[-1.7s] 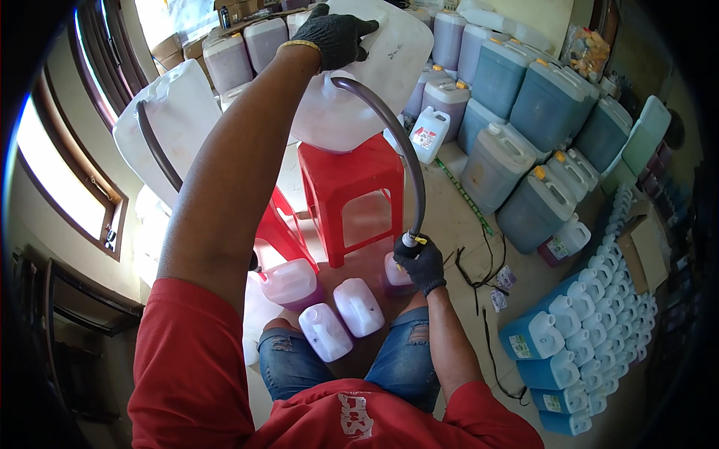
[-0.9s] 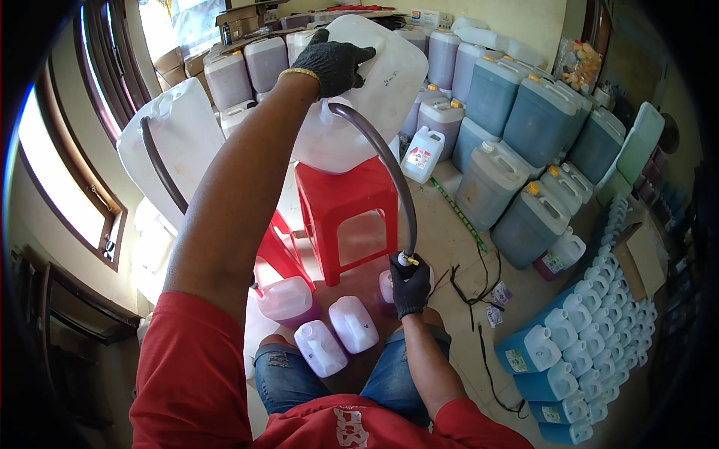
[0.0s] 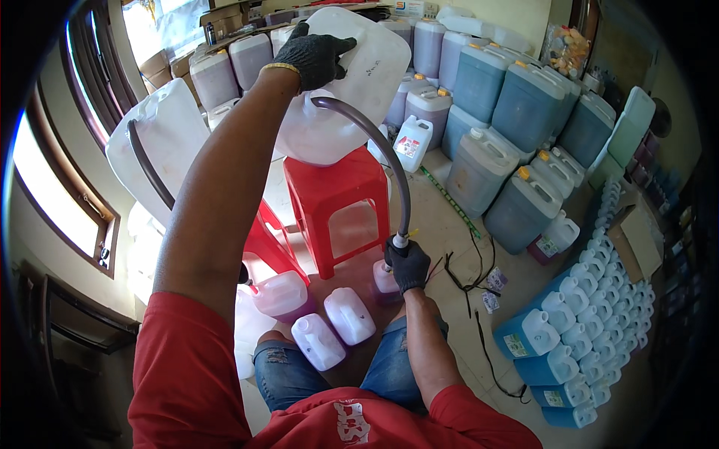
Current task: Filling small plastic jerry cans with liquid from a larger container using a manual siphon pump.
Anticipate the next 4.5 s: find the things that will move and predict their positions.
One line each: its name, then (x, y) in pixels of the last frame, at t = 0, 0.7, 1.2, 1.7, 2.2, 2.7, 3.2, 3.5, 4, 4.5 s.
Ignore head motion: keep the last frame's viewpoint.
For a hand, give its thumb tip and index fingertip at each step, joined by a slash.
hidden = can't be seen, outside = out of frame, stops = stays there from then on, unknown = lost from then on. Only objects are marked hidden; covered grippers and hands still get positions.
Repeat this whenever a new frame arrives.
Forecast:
large white jerry can: (346, 88) (347, 89) (338, 89) (314, 91) (312, 98) (327, 93) (330, 91) (332, 89) (331, 86) (324, 91)
siphon pump with black bulb and hose: (403, 185) (407, 183) (360, 186) stops
small plastic jerry can: hidden hidden hidden (216, 320) (231, 322) (217, 337) (316, 259) (345, 269) stops
left hand: (338, 68)/(355, 42) (340, 69)/(355, 44) (339, 79)/(357, 51) (263, 242)/(257, 227) (224, 328)/(205, 312) (208, 358)/(188, 345) (315, 269)/(307, 250) (339, 268)/(336, 253) (294, 165)/(292, 152) (344, 63)/(331, 43)
right hand: (391, 243)/(399, 244) (386, 263)/(400, 243) (378, 67)/(360, 38) (350, 56)/(325, 41) (353, 57)/(327, 40) (363, 61)/(343, 41) (362, 68)/(344, 48) (361, 68)/(342, 50) (368, 58)/(331, 32) (345, 43)/(332, 17)

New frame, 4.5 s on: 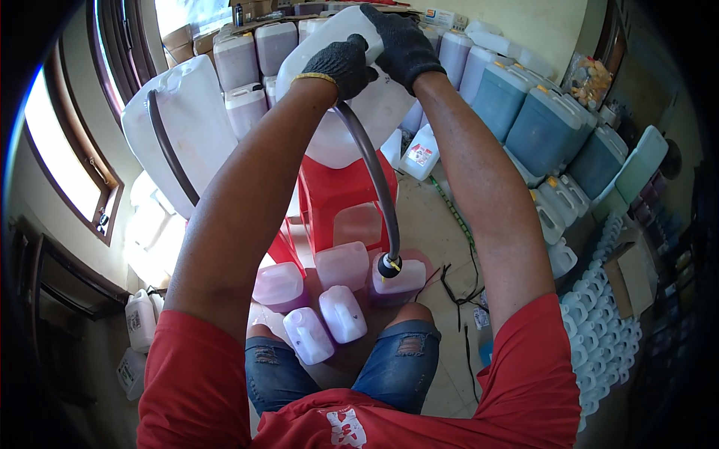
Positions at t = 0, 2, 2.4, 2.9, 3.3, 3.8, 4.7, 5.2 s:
large white jerry can: (351, 90) (343, 93) (337, 91) (335, 90) (343, 85) (354, 85) (357, 90) (355, 91)
siphon pump with black bulb and hose: (386, 204) (469, 166) (471, 147) (436, 144) (374, 171) (367, 175) (364, 185) (364, 185)
small plastic jerry can: (398, 282) (398, 282) (398, 282) (398, 282) (398, 282) (398, 282) (389, 281) (386, 296)
left hand: (375, 66)/(365, 43) (349, 50)/(337, 46) (347, 48)/(335, 49) (346, 52)/(333, 51) (352, 53)/(341, 49) (368, 62)/(356, 57) (371, 65)/(357, 59) (369, 57)/(355, 52)
right hand: (378, 45)/(369, 18) (404, 250)/(410, 250) (397, 236)/(402, 235) (380, 234)/(384, 232) (353, 247)/(367, 230) (360, 234)/(366, 242) (388, 277)/(389, 255) (395, 299)/(397, 294)

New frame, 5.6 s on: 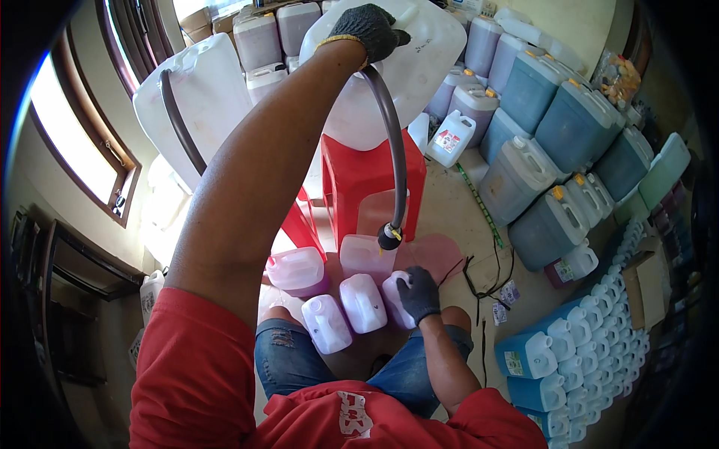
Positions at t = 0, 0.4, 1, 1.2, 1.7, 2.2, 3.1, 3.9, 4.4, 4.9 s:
siphon pump with black bulb and hose: (400, 171) (400, 171) (400, 171) (411, 162) (424, 164) (414, 162) (414, 166) (412, 170) (413, 177) (416, 171)
small plastic jerry can: (366, 257) (365, 254) (408, 255) (399, 256) stops
left hand: (403, 38)/(387, 29) (395, 38)/(378, 31) (396, 36)/(379, 27) (395, 34)/(378, 31) (403, 41)/(385, 32) (401, 38)/(385, 34) (401, 41)/(383, 32) (387, 64)/(373, 63) (404, 57)/(388, 53) (398, 53)/(376, 53)
right hand: (391, 284)/(400, 275) (344, 246)/(360, 233) (416, 249)/(420, 242) (391, 234)/(417, 219) (400, 217)/(404, 226) (392, 223)/(400, 223) (392, 233)/(398, 228) (395, 227)/(402, 223) (391, 239)/(399, 232) (397, 227)/(403, 226)

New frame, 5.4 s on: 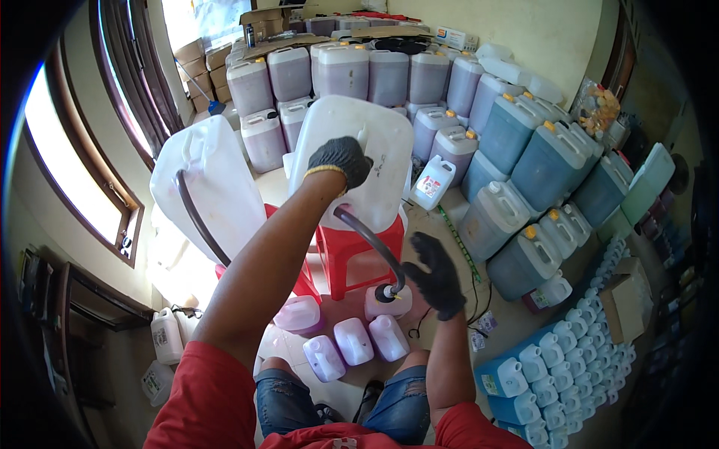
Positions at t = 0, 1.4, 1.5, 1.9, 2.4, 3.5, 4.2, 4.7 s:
large white jerry can: (353, 163) (301, 131) (295, 119) (264, 59) (123, 69) (255, 439) (246, 423) (237, 427)
siphon pump with black bulb and hose: (382, 249) (419, 194) (429, 192) (459, 184) (394, 176) (368, 227) stops
left hand: (369, 162)/(358, 148) (300, 107)/(302, 123) (290, 97)/(294, 111) (239, 53)/(246, 62) (57, 102)/(61, 104) outside (231, 429)/(227, 432) (222, 417)/(219, 425)
right hand: (400, 273)/(415, 241) (443, 213)/(440, 221) (454, 214)/(451, 224) (465, 201)/(466, 208) (385, 166)/(386, 170) (401, 327)/(406, 312) (341, 380)/(345, 366) (262, 371)/(264, 369)

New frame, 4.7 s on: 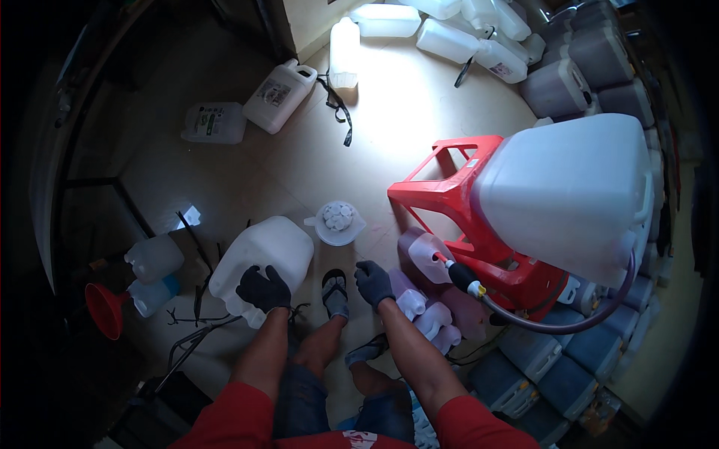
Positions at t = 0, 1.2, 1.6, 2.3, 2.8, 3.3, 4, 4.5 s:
large white jerry can: (263, 265) (266, 262) (267, 262) (272, 264) (275, 280) (283, 287) (323, 349) (323, 349)
left hand: (268, 266)/(256, 268) (268, 267)/(254, 268) (262, 261)/(248, 262) (253, 244)/(238, 249) (254, 239)/(233, 232) (262, 241)/(240, 232) (641, 254)/(661, 240) (648, 205)/(643, 191)
right hand: (358, 269)/(358, 264) (338, 225)/(341, 221) (395, 313)/(396, 314) (447, 342)/(456, 343) (450, 332)/(462, 330) (467, 315)/(463, 316) (449, 280)/(481, 276) (452, 257)/(464, 252)

